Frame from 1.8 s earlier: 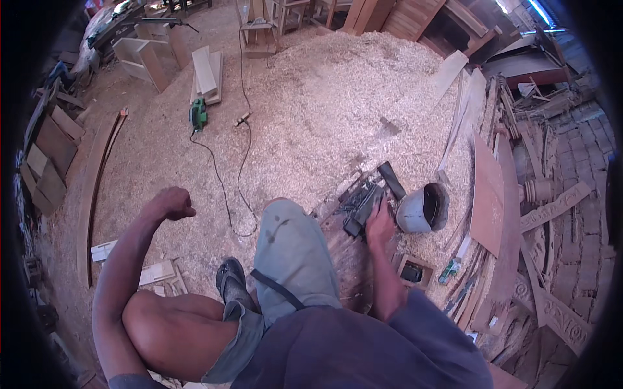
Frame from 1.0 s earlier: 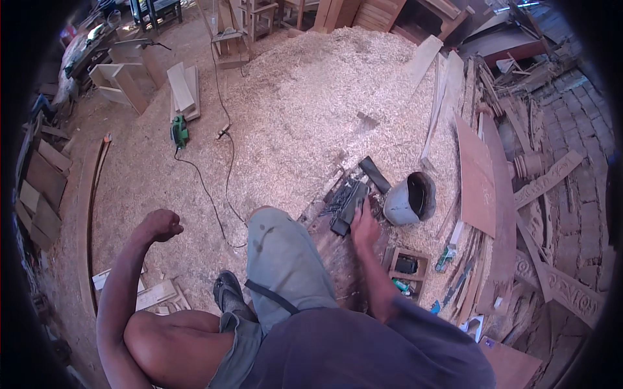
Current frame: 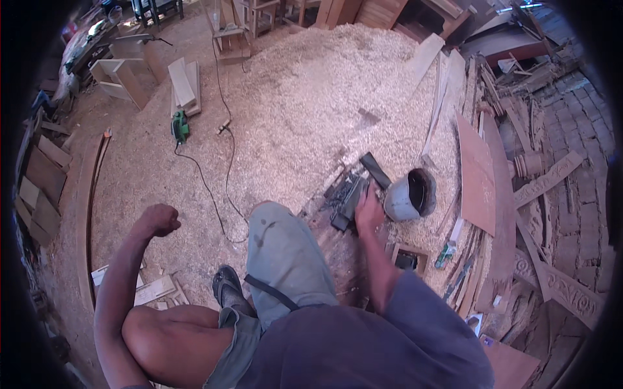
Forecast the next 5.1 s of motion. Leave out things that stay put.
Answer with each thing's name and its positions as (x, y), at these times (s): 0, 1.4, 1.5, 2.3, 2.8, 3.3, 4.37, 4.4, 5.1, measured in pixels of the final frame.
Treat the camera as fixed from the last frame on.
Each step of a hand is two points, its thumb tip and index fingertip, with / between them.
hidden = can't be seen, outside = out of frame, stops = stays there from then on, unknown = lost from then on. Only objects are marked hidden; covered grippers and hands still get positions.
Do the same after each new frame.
planer blade in dark metal sharpening holder: (364, 193) (367, 188) (359, 202) (354, 204) (358, 176) (250, 180) (204, 166) (204, 166) (207, 173)
left hand: (177, 226)/(171, 223) (175, 224)/(165, 226) (176, 223)/(168, 224) (163, 190)/(153, 191) (198, 170)/(187, 168) (226, 184)/(237, 159) (185, 178)/(192, 163) (186, 178)/(193, 163) (179, 172)/(195, 158)
right hand: (364, 192)/(373, 180) (365, 187)/(376, 174) (357, 202)/(367, 189) (354, 203)/(362, 190) (357, 181)/(364, 160) (261, 165)/(245, 162) (225, 161)/(215, 159) (226, 161)/(216, 160) (228, 170)/(217, 176)

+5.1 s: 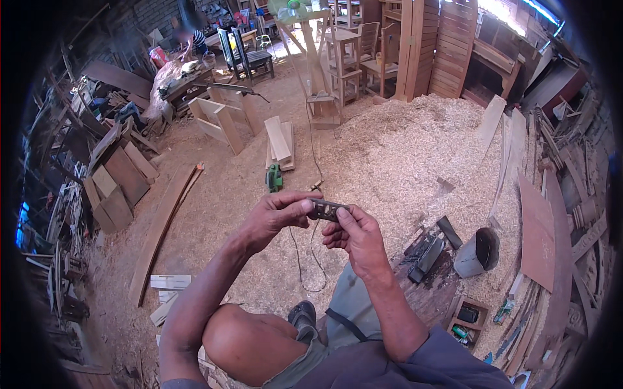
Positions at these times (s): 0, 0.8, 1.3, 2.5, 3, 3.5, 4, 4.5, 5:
planer blade in dark metal sharpening holder: (327, 210) (313, 203) (310, 205) (302, 204) (303, 206) (305, 207) (304, 208) (305, 208) (311, 210)
left hand: (309, 203)/(318, 198) (295, 181)/(292, 168) (300, 188)/(294, 169) (307, 198)/(299, 172) (306, 202)/(300, 174) (307, 205)/(304, 174) (305, 207)/(304, 175) (307, 206)/(305, 177) (312, 203)/(305, 180)
right hand: (343, 211)/(333, 214) (335, 203)/(324, 206) (329, 205)/(319, 207) (322, 204)/(311, 202) (318, 204)/(308, 201) (320, 205)/(310, 201) (320, 206)/(308, 205) (321, 206)/(312, 204) (326, 207)/(316, 205)

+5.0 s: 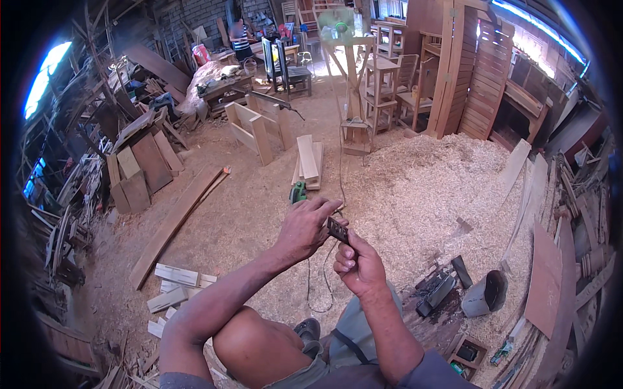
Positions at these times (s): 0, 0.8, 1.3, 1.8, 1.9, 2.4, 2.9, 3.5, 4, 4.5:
planer blade in dark metal sharpening holder: (339, 231) (347, 234) (346, 234) (345, 232) (346, 230) (464, 258) (497, 279) hidden hidden (466, 290)
left hand: (341, 226)/(338, 202) (339, 220)/(338, 203) (341, 220)/(339, 205) (342, 224)/(341, 205) (342, 223)/(341, 203) (292, 189)/(284, 190) (241, 190)/(233, 196) (221, 211)/(216, 215) (218, 207)/(216, 212) (209, 203)/(203, 209)
right hand: (354, 231)/(345, 228) (362, 234)/(350, 233) (362, 234)/(351, 233) (360, 233)/(350, 229) (362, 231)/(352, 228) (477, 249)/(471, 249) (500, 274)/(500, 268) (488, 294)/(486, 291) (491, 289)/(492, 283) (469, 285)/(468, 283)

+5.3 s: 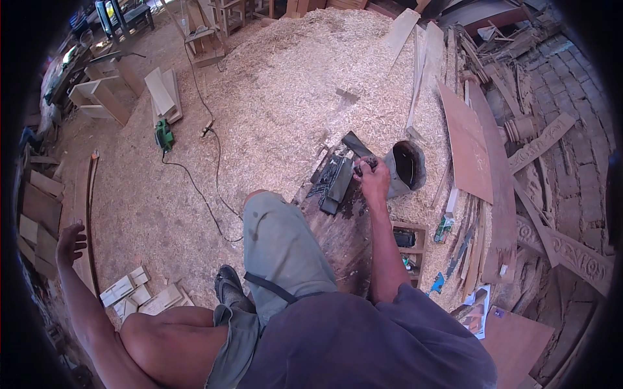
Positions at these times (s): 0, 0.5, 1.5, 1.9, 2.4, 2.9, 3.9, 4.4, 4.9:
planer blade in dark metal sharpening holder: (366, 164) (366, 164) (365, 166) (364, 168) (368, 174) (364, 168) (369, 173) (354, 178) (350, 182)
right hand: (364, 162)/(362, 160) (368, 161)/(365, 156) (365, 163)/(362, 160) (363, 164)/(363, 163) (368, 170)/(365, 164) (363, 177)/(374, 160) (362, 176)/(376, 169) (350, 181)/(363, 167) (346, 189)/(358, 171)

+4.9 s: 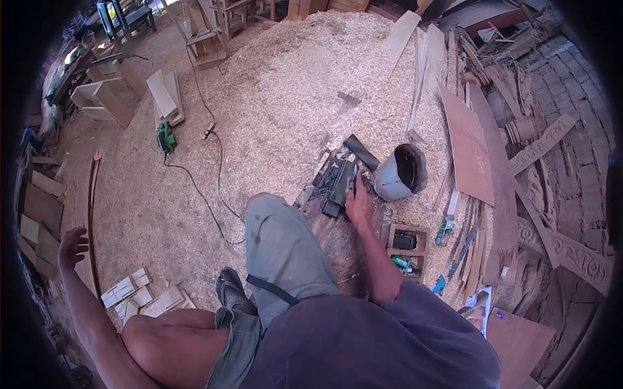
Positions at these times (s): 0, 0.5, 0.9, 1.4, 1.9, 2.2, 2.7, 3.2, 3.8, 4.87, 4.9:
planer blade in dark metal sharpening holder: (352, 186) (356, 184) (359, 174) (351, 179) (353, 175) (350, 180) (353, 170) (348, 186) (355, 177) (349, 184) (349, 189)
left hand: (79, 225)/(82, 231) (85, 218)/(86, 224) (84, 215)/(82, 219) (76, 210)/(75, 223) (69, 228)/(66, 232) (66, 228)/(66, 235) (62, 229)/(62, 234) (66, 227)/(67, 236) (61, 222)/(68, 234) (66, 226)/(67, 236) (65, 228)/(66, 238)
right hand: (349, 192)/(361, 174) (354, 185)/(364, 168) (356, 176)/(367, 160) (350, 184)/(360, 167) (350, 178)/(360, 163) (348, 186)/(357, 171) (351, 175)/(360, 160) (347, 184)/(356, 170) (354, 178)/(364, 163) (351, 185)/(359, 172) (348, 192)/(356, 178)

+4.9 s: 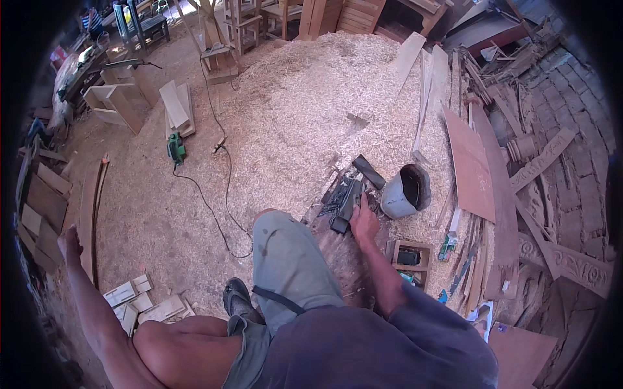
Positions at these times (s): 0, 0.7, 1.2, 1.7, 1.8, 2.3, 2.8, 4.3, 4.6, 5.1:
planer blade in dark metal sharpening holder: (357, 204) (357, 201) (364, 185) (367, 198) (357, 199) (371, 184) (359, 201) (364, 188) (361, 196) (366, 185)
left hand: (71, 222)/(72, 232) (74, 229)/(74, 237) (71, 224)/(72, 235) (83, 222)/(85, 230) (72, 236)/(73, 243) (83, 225)/(84, 231) (72, 223)/(75, 237) stops
right hand: (356, 207)/(364, 194) (358, 200)/(365, 187) (363, 185)/(372, 170) (366, 197)/(376, 182) (356, 201)/(364, 186) (369, 185)/(378, 170) (357, 201)/(366, 187) (363, 188)/(371, 173) (360, 198)/(367, 184) (365, 186)/(373, 172)

